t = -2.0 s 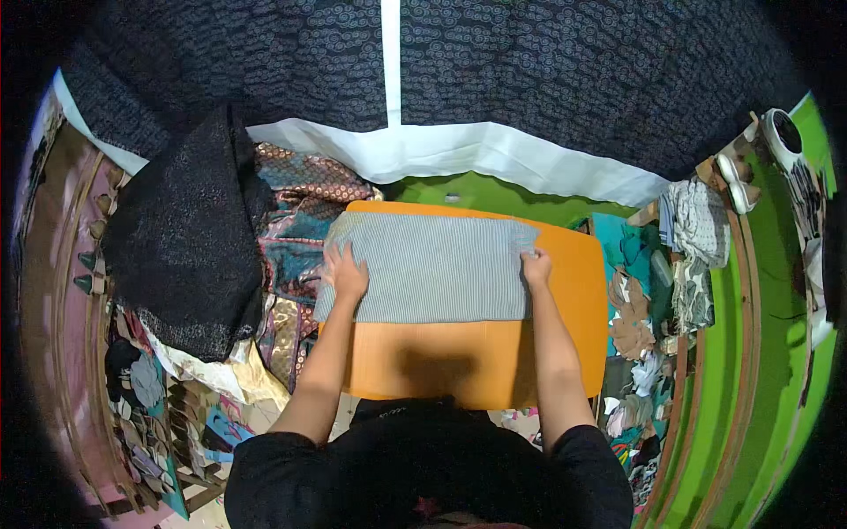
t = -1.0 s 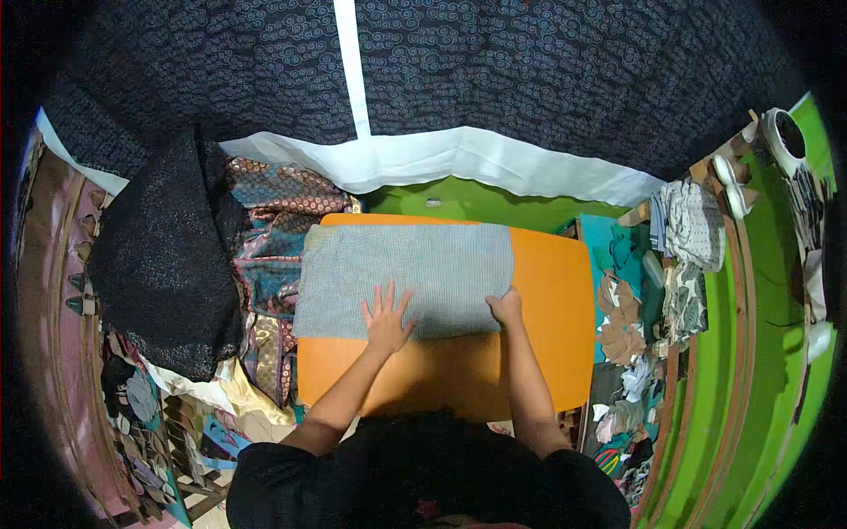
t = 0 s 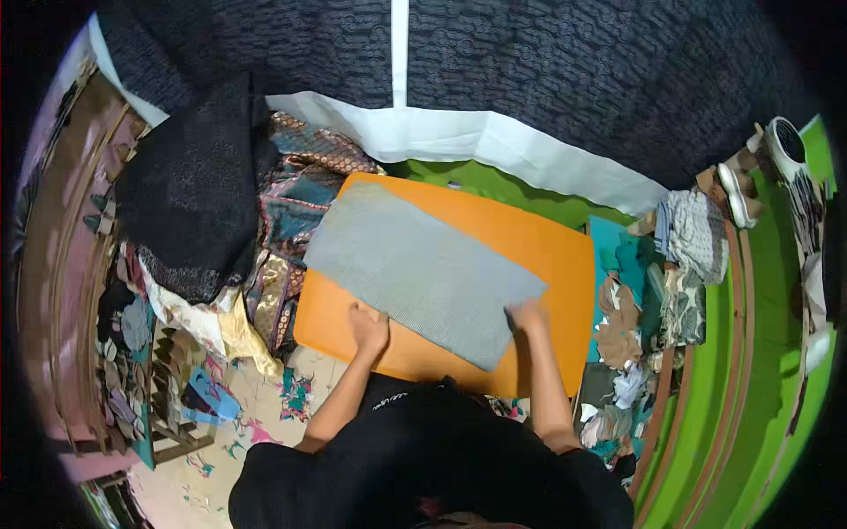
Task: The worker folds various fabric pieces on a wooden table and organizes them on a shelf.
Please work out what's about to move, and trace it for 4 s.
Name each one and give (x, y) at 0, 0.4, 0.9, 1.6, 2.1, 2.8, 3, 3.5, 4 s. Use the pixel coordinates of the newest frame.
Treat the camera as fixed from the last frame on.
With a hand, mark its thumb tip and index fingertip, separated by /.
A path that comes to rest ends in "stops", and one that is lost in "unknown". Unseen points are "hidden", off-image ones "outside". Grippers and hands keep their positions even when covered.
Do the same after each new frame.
gray striped fabric: (421, 274) (414, 265) (456, 224) (458, 255) (459, 254) (454, 283) (452, 283) (454, 287) (460, 278)
left hand: (378, 315)/(353, 297) (407, 298)/(410, 295) (418, 183)/(428, 183) (404, 276)/(406, 273) (421, 239)/(423, 237) (422, 262)/(420, 258) (431, 269)/(436, 263) (418, 270)/(422, 252) (438, 234)/(438, 230)
right hand: (502, 314)/(515, 317) (451, 254)/(461, 234) (502, 194)/(499, 183) (488, 314)/(494, 312) (488, 264)/(498, 259) (489, 290)/(503, 282) (482, 263)/(502, 244) (463, 267)/(454, 265) (494, 282)/(492, 270)

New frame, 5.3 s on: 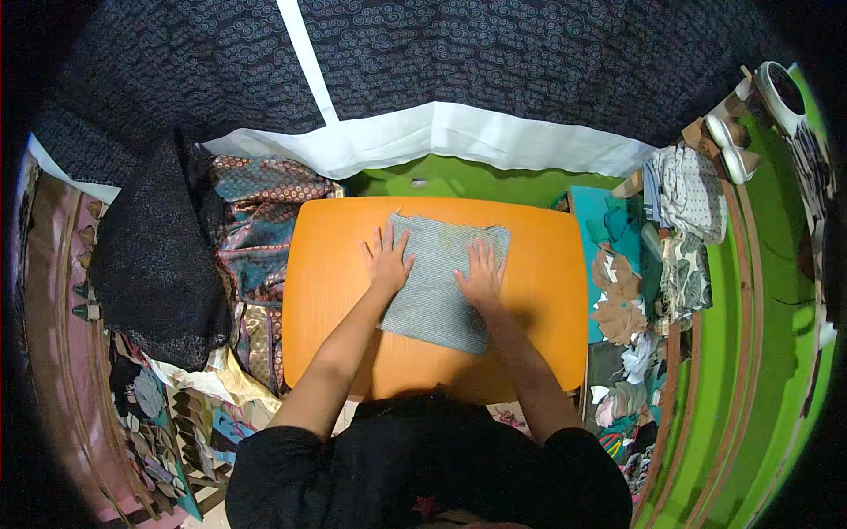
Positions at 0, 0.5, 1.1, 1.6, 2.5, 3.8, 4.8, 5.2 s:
gray striped fabric: (441, 280) (441, 280) (437, 284) (430, 337) (434, 314) (472, 310) (582, 329) (675, 298)
left hand: (417, 260)/(409, 234) (422, 310)/(414, 279) (408, 328)/(409, 315) (425, 309)/(427, 325) (392, 312)/(371, 309) (470, 329)/(452, 310) (567, 308)/(570, 292) (676, 269)/(669, 268)
right hand: (455, 275)/(471, 247) (440, 315)/(454, 286) (442, 331)/(436, 315) (438, 350)/(440, 342) (439, 312)/(446, 285) (495, 300)/(505, 297) (607, 345)/(602, 320) (679, 307)/(680, 296)

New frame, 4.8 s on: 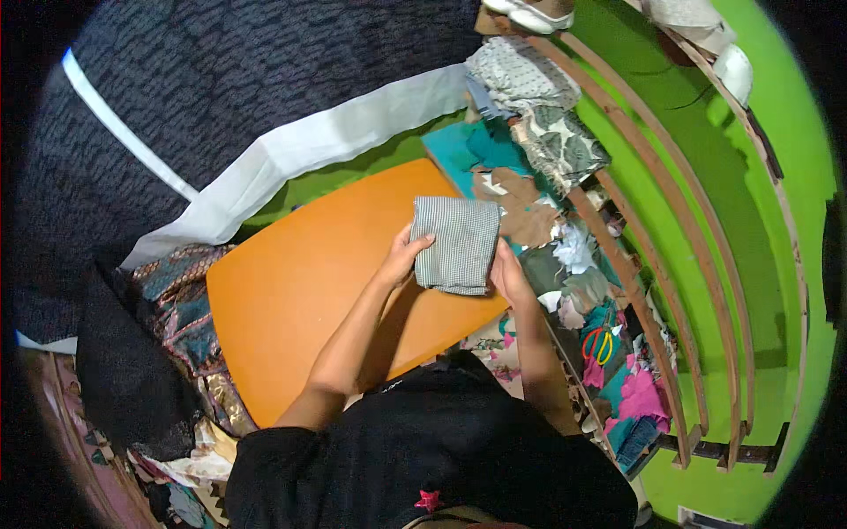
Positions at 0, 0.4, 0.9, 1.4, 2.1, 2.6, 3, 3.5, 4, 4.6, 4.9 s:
gray striped fabric: (455, 245) (549, 168) (562, 141) stops
black lace fabric: (130, 370) (130, 370) (130, 370) (130, 370) (130, 370) (130, 370) (136, 369) (117, 388) (142, 398) (168, 362) (218, 338)
left hand: (427, 234)/(428, 220) (530, 142)/(528, 146) (545, 144)/(536, 119) (526, 165)/(518, 143) (297, 362)/(297, 358) (217, 404)/(220, 400) (182, 439)/(192, 441) (130, 421)/(119, 415) (202, 427)/(186, 409) (86, 397)/(85, 394) (65, 284)/(68, 272)
right hand: (491, 246)/(482, 229) (561, 173)/(561, 165) (559, 154)/(568, 163) (562, 150)/(572, 163) (325, 362)/(319, 348) (267, 380)/(261, 372) (213, 370)/(209, 363) (129, 380)/(129, 371) (126, 377)/(119, 353) (109, 293)/(111, 294) (283, 222)/(282, 220)

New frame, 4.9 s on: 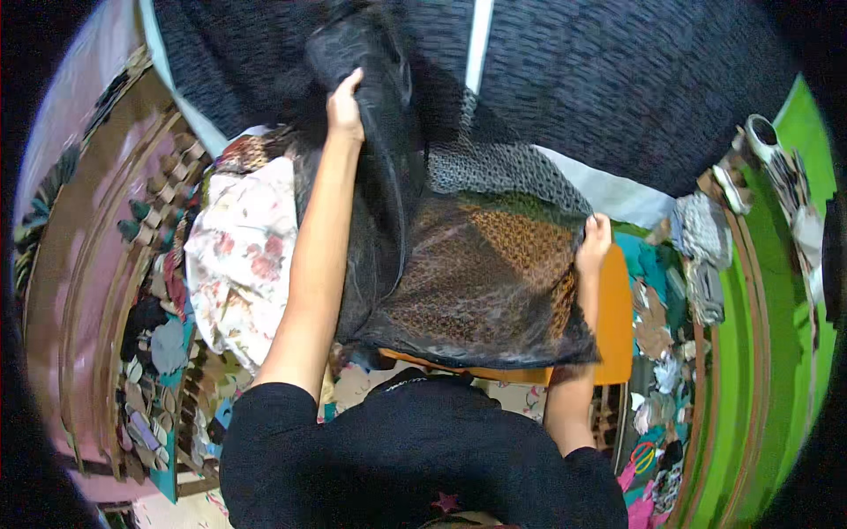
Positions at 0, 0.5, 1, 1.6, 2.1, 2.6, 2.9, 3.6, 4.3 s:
black lace fabric: (430, 251) (566, 293) (570, 282) (486, 279) (481, 293) (498, 291) (496, 302) (489, 301) (500, 300)
left hand: (359, 71)/(369, 68) (542, 223)/(530, 210) (514, 273)/(504, 260) (371, 293)/(338, 287) (393, 262)/(360, 249) (372, 289)/(367, 300) (375, 305)/(362, 301) (373, 233)/(381, 231) (325, 313)/(324, 308)
right hand: (589, 218)/(586, 216) (599, 339)/(606, 337) (581, 312)/(593, 311) (565, 313)/(586, 301) (552, 338)/(558, 324) (608, 333)/(611, 313) (603, 359)/(606, 339) (581, 346)/(593, 344) (628, 336)/(638, 335)

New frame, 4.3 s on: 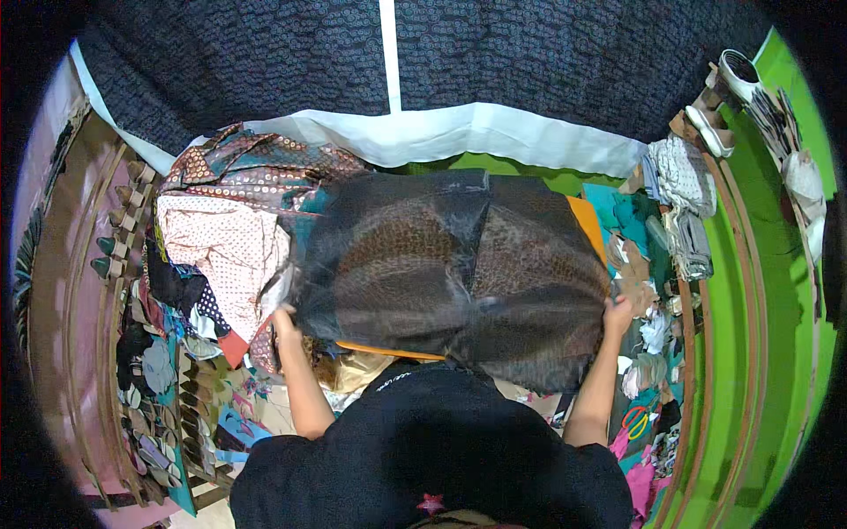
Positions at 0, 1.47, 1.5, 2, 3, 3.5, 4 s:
black lace fabric: (453, 275) (449, 274) (448, 274) (448, 266) (520, 278) (473, 257) (464, 273)
left hand: (287, 305)/(286, 299) (305, 325)/(296, 328) (306, 330)/(297, 333) (295, 259)/(285, 237) (490, 308)/(482, 291) (363, 285)/(364, 270) (332, 277)/(312, 272)
right hand: (608, 302)/(619, 301) (544, 305)/(579, 299) (546, 306)/(580, 301) (493, 305)/(505, 281) (493, 320)/(514, 300) (477, 297)/(512, 271) (496, 294)/(510, 270)

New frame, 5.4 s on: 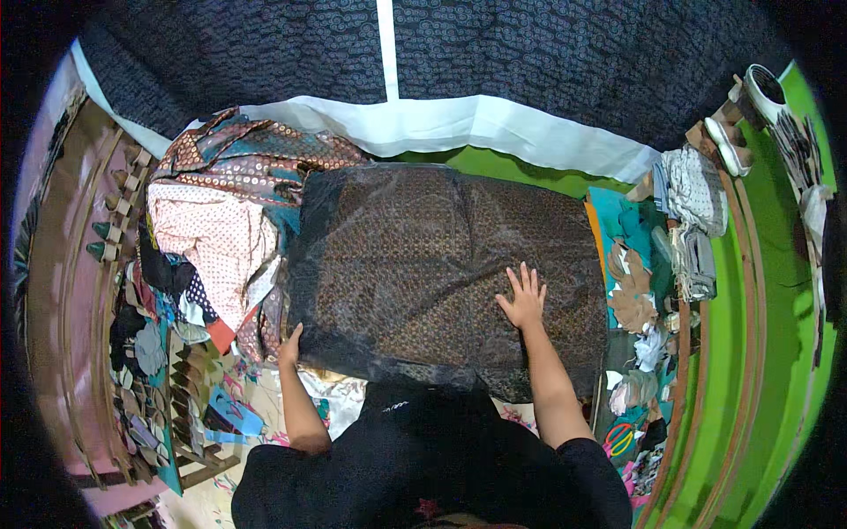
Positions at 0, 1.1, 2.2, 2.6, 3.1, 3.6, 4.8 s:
black lace fabric: (443, 271) (429, 295) (385, 395) (461, 229) (450, 230) (439, 235) (410, 280)
left hand: (303, 322)/(294, 328) (282, 340)/(302, 323) (129, 343)/(125, 319) (270, 116)/(264, 109) (349, 251)/(344, 264) (319, 231)/(320, 243) (247, 268)/(242, 264)
right hand: (499, 297)/(512, 270) (553, 386)/(541, 375) (669, 471)/(671, 458) (683, 247)/(681, 255) (518, 255)/(532, 241) (491, 294)/(507, 273) (581, 365)/(598, 373)

